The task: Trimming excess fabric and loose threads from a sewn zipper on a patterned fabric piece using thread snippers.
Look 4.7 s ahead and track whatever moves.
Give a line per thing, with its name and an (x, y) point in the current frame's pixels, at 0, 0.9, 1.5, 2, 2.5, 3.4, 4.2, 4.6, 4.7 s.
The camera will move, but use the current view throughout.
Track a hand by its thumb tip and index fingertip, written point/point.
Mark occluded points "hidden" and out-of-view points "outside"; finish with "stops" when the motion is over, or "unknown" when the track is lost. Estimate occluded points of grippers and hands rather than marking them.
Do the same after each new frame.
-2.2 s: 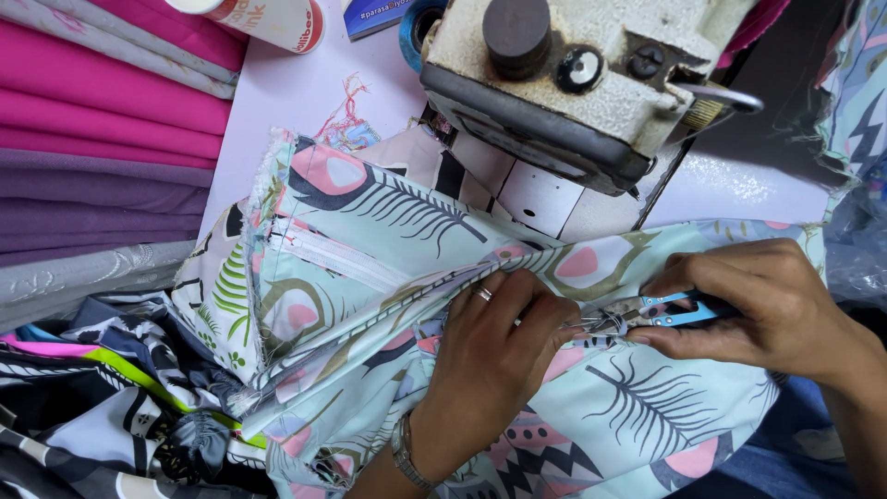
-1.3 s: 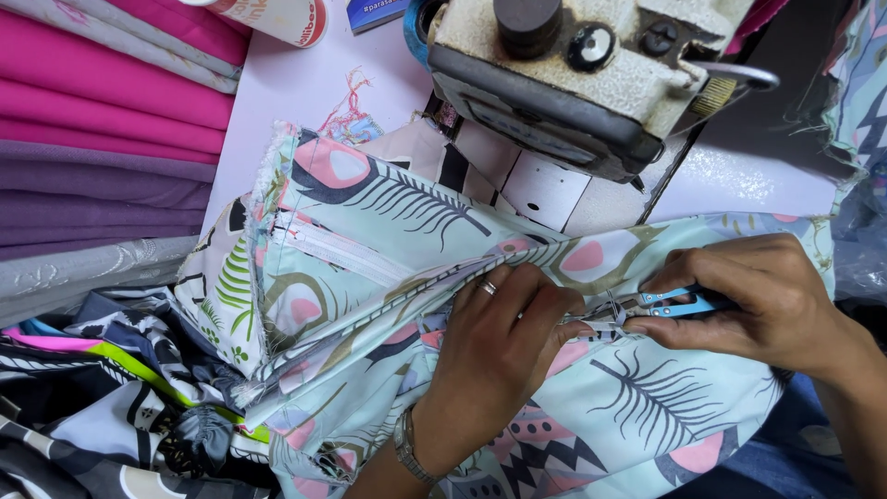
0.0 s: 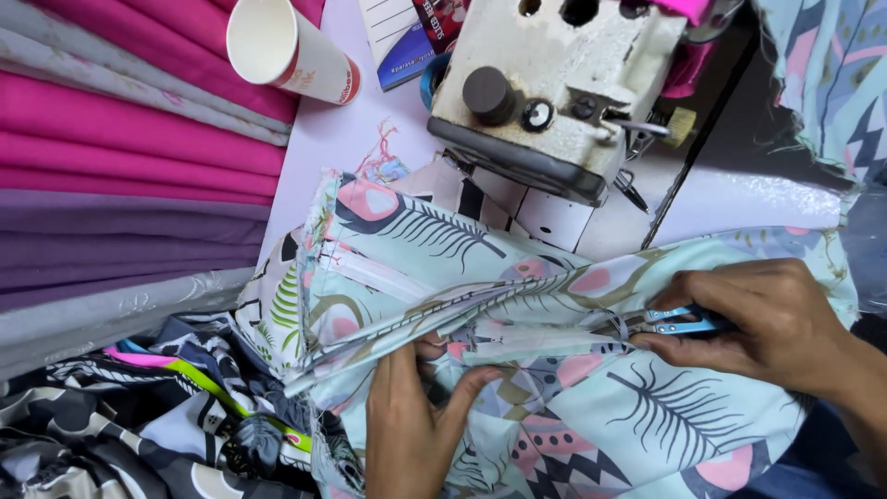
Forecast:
blue thread snippers: (665, 322) (681, 329) (687, 338) (686, 346) (686, 350) (682, 366) (671, 375) stops
mint feather-print fabric piece with zipper: (596, 388) (595, 401) (604, 411) (604, 407) (607, 416) (609, 419) (608, 429) (603, 433) (601, 434)
left hand: (490, 371)/(438, 344) (543, 371)/(525, 329) (539, 402)/(526, 337) (545, 388)/(538, 351) (551, 393)/(548, 372) (559, 403)/(560, 377) (561, 410)/(553, 366) (562, 409)/(557, 373) (563, 412)/(558, 372)
right hand: (643, 349)/(668, 311) (660, 363)/(679, 320) (665, 377)/(671, 323) (660, 385)/(657, 339) (663, 395)/(653, 342) (653, 405)/(650, 353) (649, 415)/(648, 360) (642, 418)/(643, 361) (640, 420)/(643, 364)

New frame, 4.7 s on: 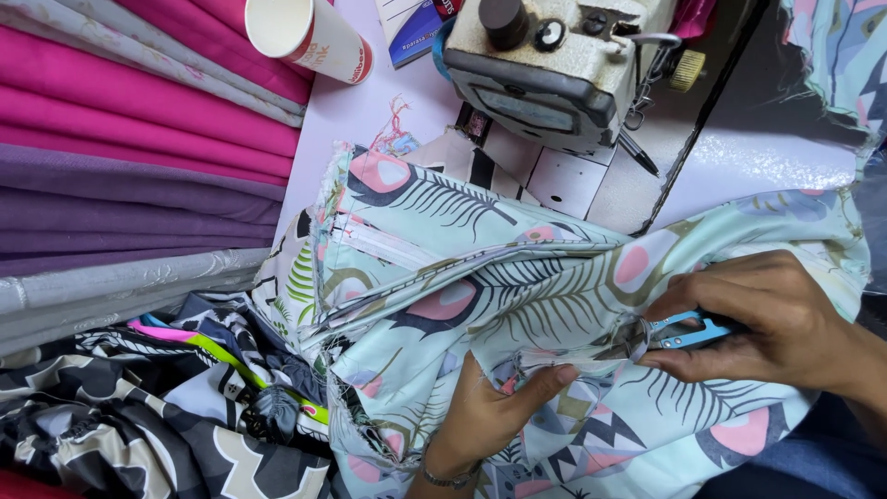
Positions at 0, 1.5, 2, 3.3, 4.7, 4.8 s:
blue thread snippers: (674, 331) (660, 340) (659, 342) (657, 348) (648, 365) (647, 365)
mint feather-print fabric piece with zipper: (610, 388) (610, 400) (609, 405) (609, 406) (609, 420) (611, 420)
left hand: (572, 366)/(567, 332) (570, 376)/(570, 338) (559, 380)/(546, 342) (563, 386)/(548, 322) (569, 395)/(554, 325) (572, 395)/(556, 324)
right hand: (648, 374)/(651, 319) (631, 373)/(648, 328) (634, 380)/(644, 329) (630, 386)/(640, 339) (619, 400)/(629, 348) (618, 396)/(630, 352)

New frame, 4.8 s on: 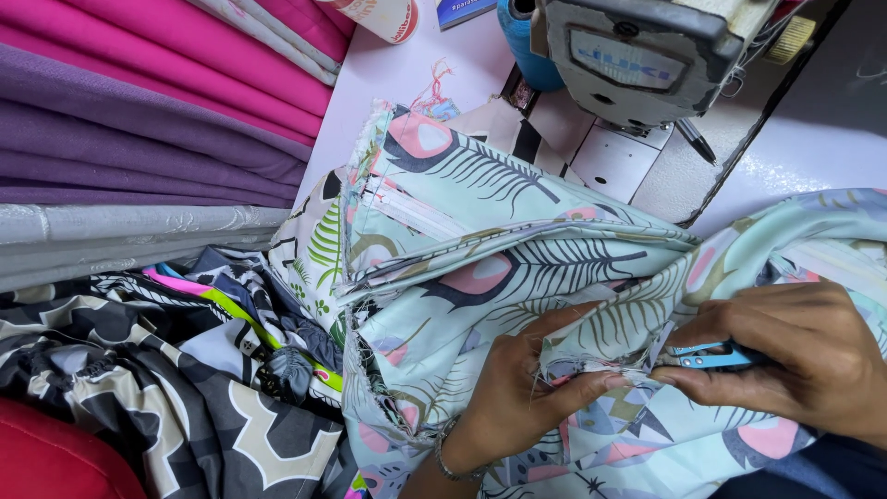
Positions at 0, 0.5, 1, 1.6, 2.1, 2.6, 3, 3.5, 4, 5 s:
blue thread snippers: (697, 356) (867, 304) outside outside outside (810, 395) (798, 399) (780, 404) (759, 324) outside
mint feather-print fabric piece with zipper: (654, 409) (661, 360) (672, 372) outside (441, 405) (342, 322) (521, 355) (501, 299) (486, 353) (509, 336)
thin strip of mint fabric: hidden hidden outside (825, 219) (795, 258) stops
left hand: (615, 381)/(599, 308) (544, 300)/(530, 270) (549, 298)/(533, 257) outside/(86, 416) unknown

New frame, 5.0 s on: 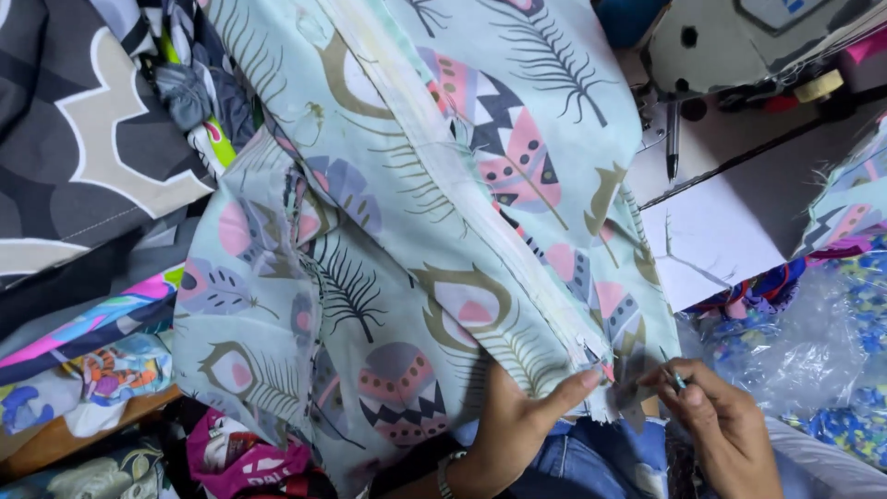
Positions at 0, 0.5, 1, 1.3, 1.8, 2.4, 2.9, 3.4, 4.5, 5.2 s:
blue thread snippers: (674, 377) (637, 406) (622, 405) (620, 394) (610, 389) (606, 389) (608, 389) (624, 406) (618, 415) (617, 411)
mint feather-print fabric piece with zipper: (464, 180) (466, 208) (473, 203) (472, 211) (474, 216) (476, 215) (478, 215) (472, 207) (446, 171) (448, 177)
left hand: (592, 377)/(567, 319) (512, 377)/(488, 320) (534, 381)/(501, 321) (530, 383)/(493, 317) (525, 385)/(496, 322) (527, 385)/(498, 317) (531, 385)/(503, 316) (551, 390)/(514, 322) (575, 376)/(559, 329) (582, 369)/(565, 316)
right hand: (681, 386)/(643, 389) (616, 418)/(627, 391) (599, 423)/(631, 399) (593, 415)/(637, 395) (586, 414)/(625, 387) (578, 414)/(619, 387) (578, 412)/(624, 393) (598, 420)/(625, 399) (606, 430)/(616, 389) (608, 416)/(603, 406)

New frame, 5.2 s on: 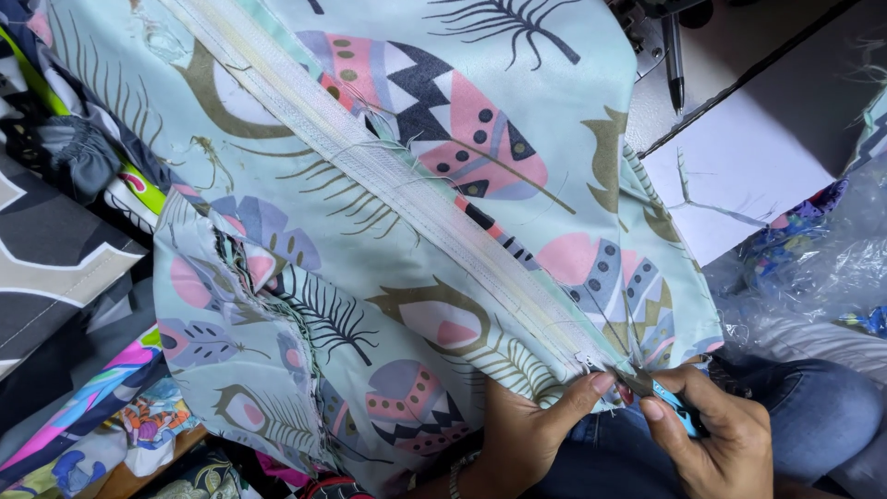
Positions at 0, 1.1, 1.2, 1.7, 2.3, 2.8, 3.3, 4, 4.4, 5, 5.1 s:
blue thread snippers: (657, 392) (649, 387) (650, 387) (647, 384) (657, 376) (651, 383) (643, 384) (634, 380) (631, 379) stops
left hand: (606, 373)/(578, 309) (602, 372)/(570, 310) (602, 371)/(568, 309) (605, 372)/(593, 330) (549, 338)/(497, 268) (559, 338)/(503, 270) (559, 342)/(515, 275) (575, 348)/(540, 277) (576, 353)/(566, 305) (574, 351)/(564, 298) (575, 350)/(561, 295)
right hand: (646, 401)/(640, 387) (634, 396)/(634, 380) (634, 395)/(634, 380) (633, 394)/(633, 377) (647, 388)/(656, 377) (634, 395)/(637, 375) (630, 386)/(618, 376) (624, 382)/(623, 384) (611, 384)/(642, 363) (605, 380)/(638, 357) (604, 380)/(638, 359)

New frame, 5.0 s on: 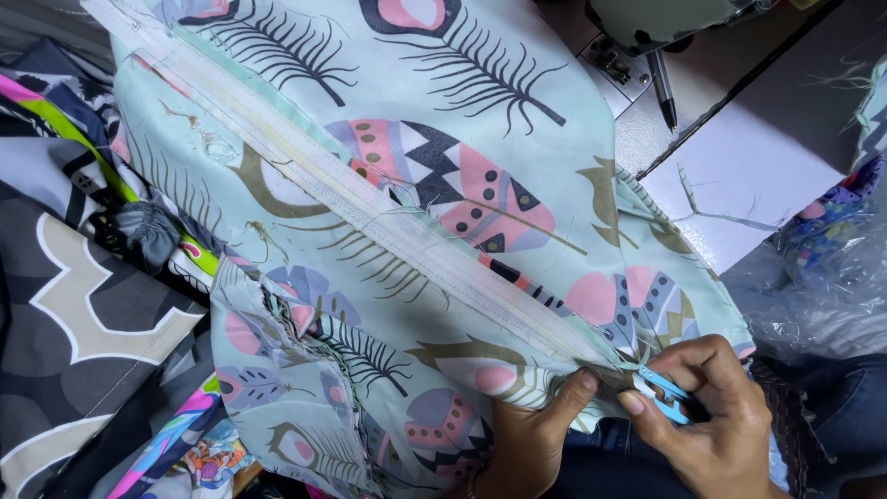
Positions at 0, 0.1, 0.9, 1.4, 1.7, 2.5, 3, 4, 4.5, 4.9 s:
blue thread snippers: (649, 388) (649, 388) (651, 389) (647, 387) (646, 385) (645, 370) (639, 363) (639, 369) stops
left hand: (590, 370)/(575, 320) (591, 370)/(573, 318) (593, 369)/(574, 314) (595, 369)/(583, 323) (597, 368)/(576, 315) (554, 388)/(530, 316) (533, 334)/(503, 285) (534, 325)/(506, 273) (530, 326)/(509, 281) (532, 330)/(503, 276)
right hand: (628, 395)/(658, 370) (628, 395)/(659, 372) (637, 392)/(659, 380) (631, 391)/(653, 376) (634, 387)/(653, 376) (631, 371)/(648, 363) (622, 372)/(644, 348) (623, 379)/(642, 359) (622, 377)/(634, 362) (623, 376)/(638, 365)

